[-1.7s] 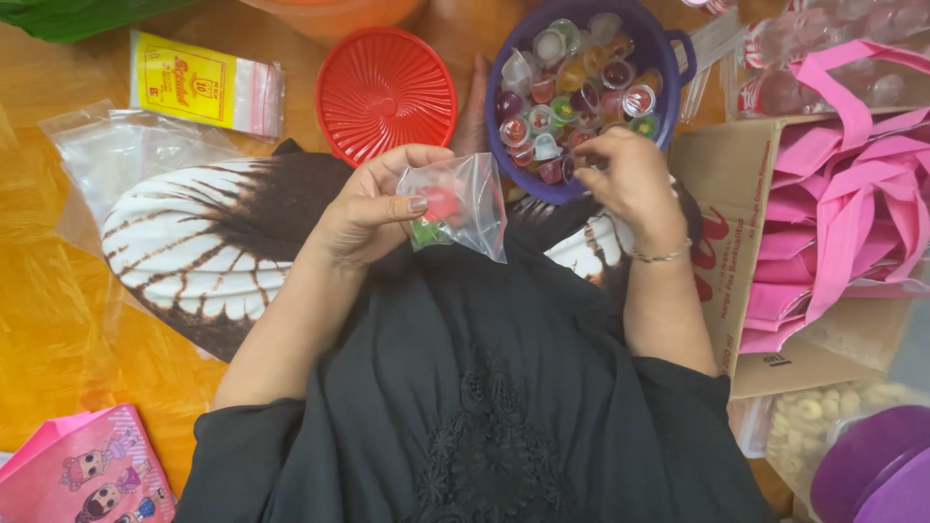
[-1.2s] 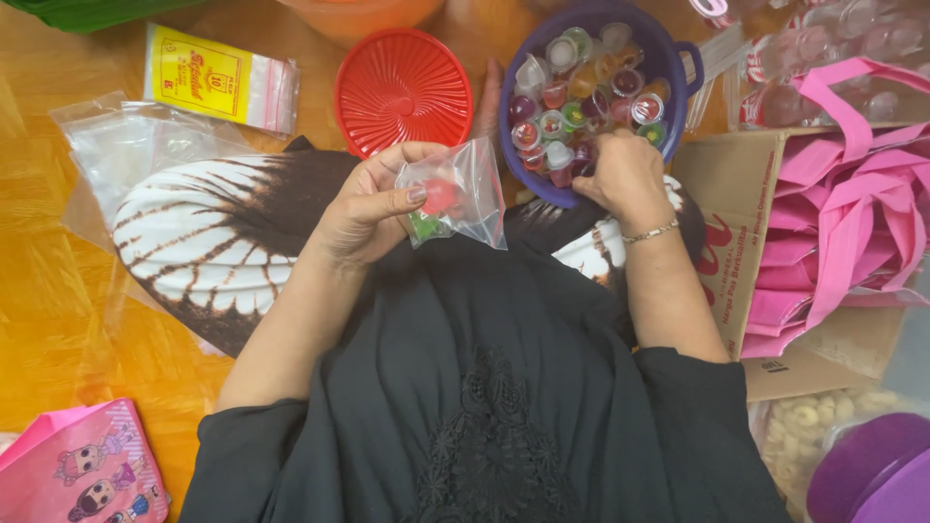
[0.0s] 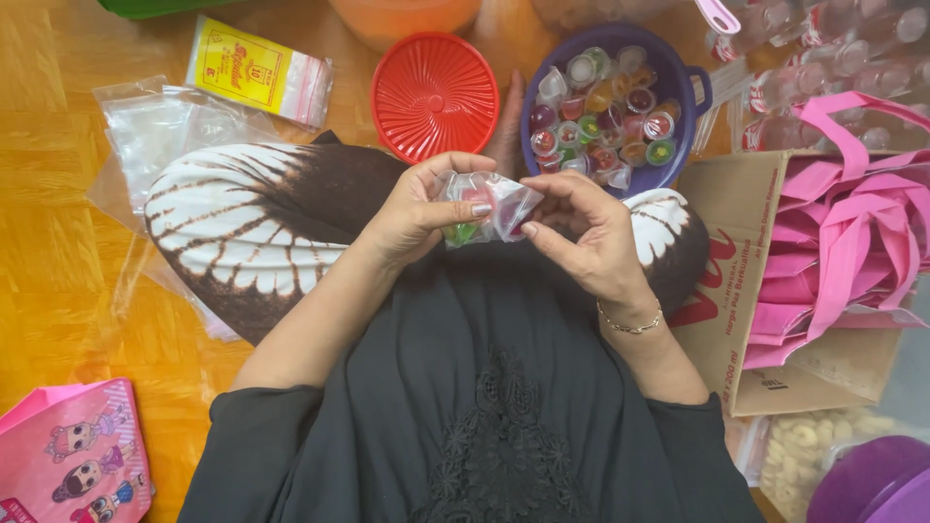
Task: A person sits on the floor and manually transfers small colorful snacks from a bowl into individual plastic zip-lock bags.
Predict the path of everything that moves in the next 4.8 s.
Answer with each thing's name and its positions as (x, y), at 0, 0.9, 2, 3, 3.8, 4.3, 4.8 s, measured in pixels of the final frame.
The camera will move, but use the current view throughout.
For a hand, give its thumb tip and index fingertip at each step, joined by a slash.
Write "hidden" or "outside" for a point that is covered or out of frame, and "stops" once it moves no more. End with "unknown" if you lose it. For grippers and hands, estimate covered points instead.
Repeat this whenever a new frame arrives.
clear zip-lock bag with jelly cups: (487, 208) (464, 189) (487, 205) (488, 206) (494, 209) (484, 205) (483, 199)
purple jelly cup: (542, 118) (542, 118) (542, 118) (542, 118) (542, 118) (563, 97) (552, 211)
purple jelly cup: (520, 227) (465, 230) hidden hidden hidden hidden hidden
red jelly cup: hidden (610, 155) hidden (595, 176) hidden hidden (599, 155)
left hand: (488, 211)/(489, 164) (461, 172)/(450, 156) (481, 187)/(478, 171) (483, 189)/(479, 173) (482, 200)/(483, 180) (469, 202)/(470, 176) (492, 205)/(470, 161)
right hand: (521, 227)/(525, 179) (518, 210)/(512, 200) (589, 194)/(593, 181) (610, 170)/(608, 152) (558, 129)/(572, 115) (563, 104)/(567, 98) (581, 215)/(563, 174)

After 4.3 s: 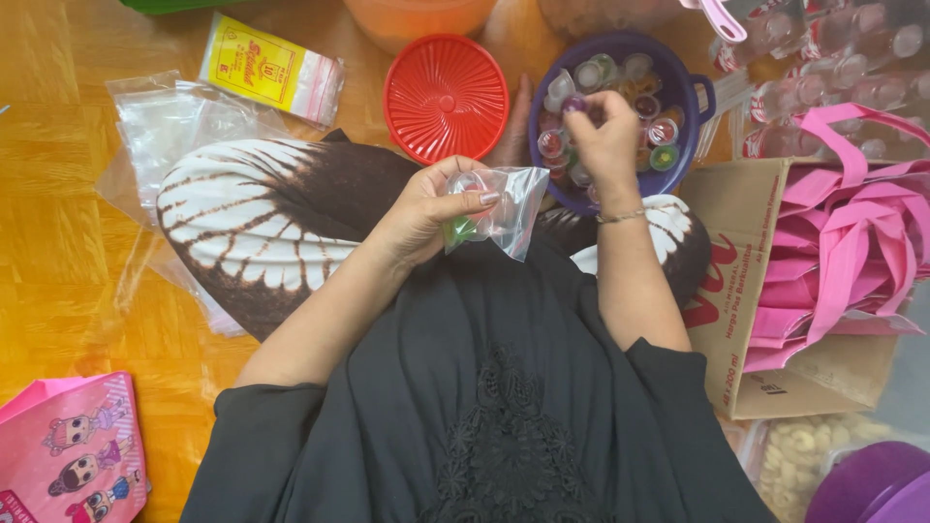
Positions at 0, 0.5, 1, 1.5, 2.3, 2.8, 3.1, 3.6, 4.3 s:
purple jelly cup: (574, 106) (566, 214) (529, 215) (514, 208) (507, 226) (510, 215) (516, 218) stops
left hand: (483, 204)/(484, 179) (505, 208)/(485, 164) (512, 217)/(488, 172) (520, 209)/(488, 159) (492, 239)/(499, 212) (499, 222)/(499, 180) (506, 226)/(505, 181) (504, 221)/(503, 159) (506, 227)/(511, 181)
right hand: (572, 113)/(576, 108) (592, 220)/(575, 179) (537, 235)/(547, 193) (514, 217)/(527, 182) (530, 217)/(528, 210) (526, 226)/(531, 221) (538, 222)/(541, 228) (514, 233)/(525, 236) (537, 222)/(545, 223)

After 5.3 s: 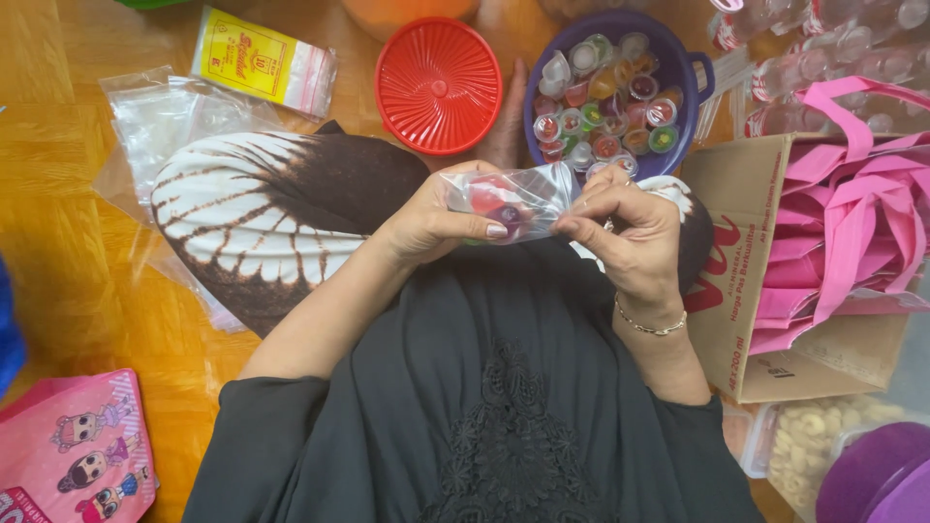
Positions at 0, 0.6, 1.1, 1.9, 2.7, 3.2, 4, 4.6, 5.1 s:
clear zip-lock bag with jelly cups: (509, 202) (505, 200) (524, 230) (531, 199) (546, 220) (538, 245) (485, 245) (490, 244) (511, 249)
purple jelly cup: (507, 219) (507, 220) (533, 248) (537, 215) hidden hidden hidden hidden (522, 255)
left hand: (505, 233)/(509, 185) (487, 251)/(509, 185) (538, 295)/(556, 223) (546, 233)/(545, 199) (532, 237)/(527, 233) (531, 253)/(521, 249) (486, 249)/(481, 248) (481, 253)/(461, 258) (493, 246)/(482, 254)
right hand: (552, 222)/(564, 223) (543, 209)/(552, 203) (543, 232)/(553, 218) (571, 209)/(589, 131) (591, 213)/(593, 208) (548, 247)/(562, 246) (500, 238)/(509, 249) (494, 239)/(514, 252) (556, 236)/(587, 255)

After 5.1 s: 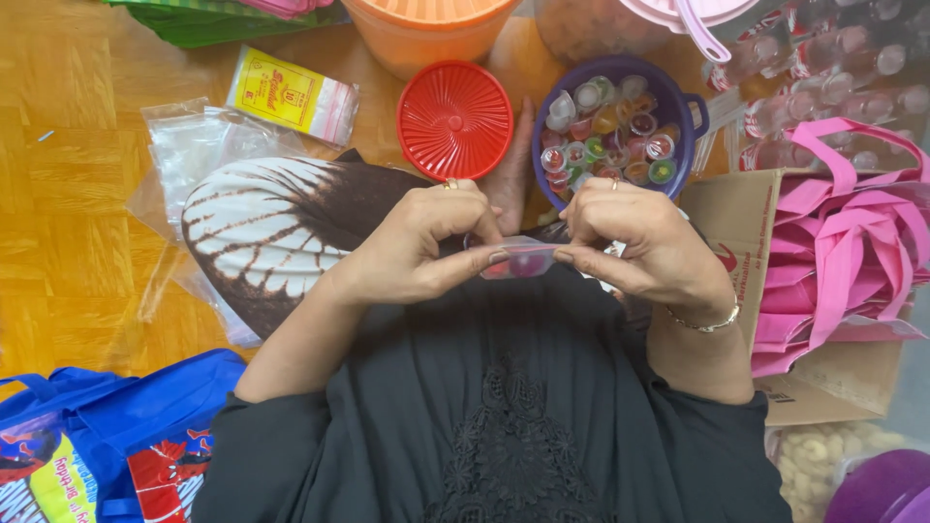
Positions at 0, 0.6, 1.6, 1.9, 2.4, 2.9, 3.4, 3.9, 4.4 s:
clear zip-lock bag with jelly cups: (519, 257) (492, 237) (511, 239) (516, 242) (508, 241) (499, 245) (493, 249) (498, 268) (498, 262)
purple jelly cup: (529, 263) hidden (514, 243) hidden hidden hidden (491, 272) (495, 282) (511, 263)
left hand: (503, 253)/(493, 260) (496, 252)/(496, 239) (487, 248)/(478, 249) (495, 251)/(490, 255) (509, 247)/(503, 248) (495, 244)/(493, 244) (494, 256)/(484, 248) (503, 249)/(481, 263) (497, 246)/(495, 251)
right hand: (560, 247)/(588, 265) (521, 240)/(528, 246) (531, 241)/(539, 249) (512, 256)/(510, 221) (530, 249)/(536, 258) (509, 244)/(512, 250) (512, 251)/(512, 221) (509, 223)/(512, 225) (516, 235)/(519, 243)

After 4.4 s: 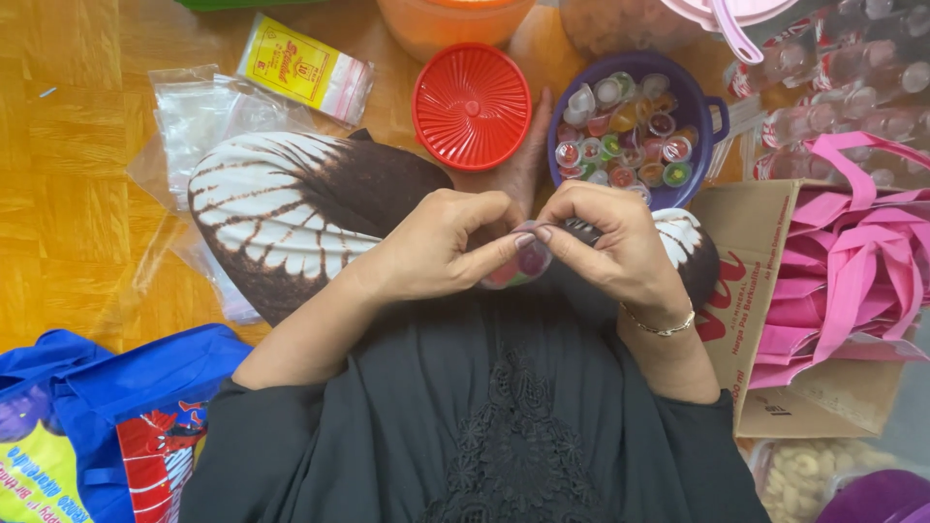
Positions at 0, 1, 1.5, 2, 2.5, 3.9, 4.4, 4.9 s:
clear zip-lock bag with jelly cups: (519, 257) (518, 244) (524, 239) (525, 243) (523, 243) (493, 239) (519, 192) (528, 177)
purple jelly cup: (532, 259) (529, 247) hidden hidden hidden (506, 251) (525, 217) (534, 196)
left hand: (520, 240)/(517, 246) (514, 238)/(511, 248) (523, 241)/(498, 253) (511, 245)/(500, 252) (513, 242)/(498, 250) (472, 219)/(466, 222) (505, 238)/(505, 202) (510, 235)/(506, 189)
right hand: (539, 230)/(540, 239) (547, 239)/(548, 245) (542, 242)/(540, 234) (531, 242)/(532, 231) (529, 240)/(528, 235) (539, 233)/(541, 249) (583, 181)/(565, 173) (527, 216)/(534, 171)

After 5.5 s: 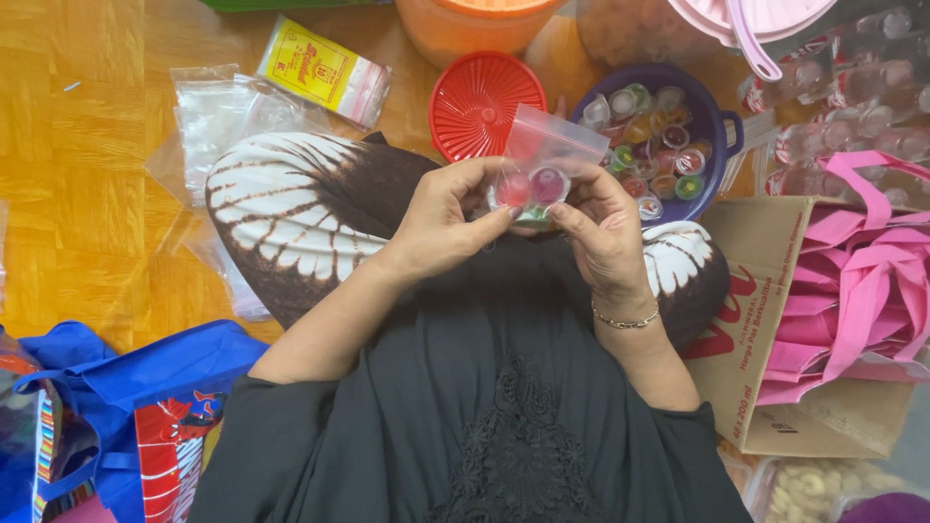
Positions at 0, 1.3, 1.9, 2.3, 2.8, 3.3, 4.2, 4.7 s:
clear zip-lock bag with jelly cups: (542, 170) (521, 180) (525, 203) (529, 218) (543, 198) (536, 200) (535, 190) (535, 177)
purple jelly cup: (546, 185) (536, 185) (540, 209) (542, 230) (558, 211) (550, 206) (541, 205) (541, 189)
left hand: (521, 217)/(522, 174) (524, 201)/(523, 172) (544, 233)/(540, 187) (543, 251)/(542, 214) (545, 217)/(544, 182) (502, 170)/(527, 174) (522, 230)/(524, 206) (523, 225)/(521, 182)
right hand: (551, 206)/(558, 168) (554, 200)/(550, 177) (557, 190)/(564, 185) (571, 182)/(572, 183) (577, 182)/(577, 175) (568, 185)/(563, 182) (532, 217)/(539, 188) (531, 202)/(538, 176)

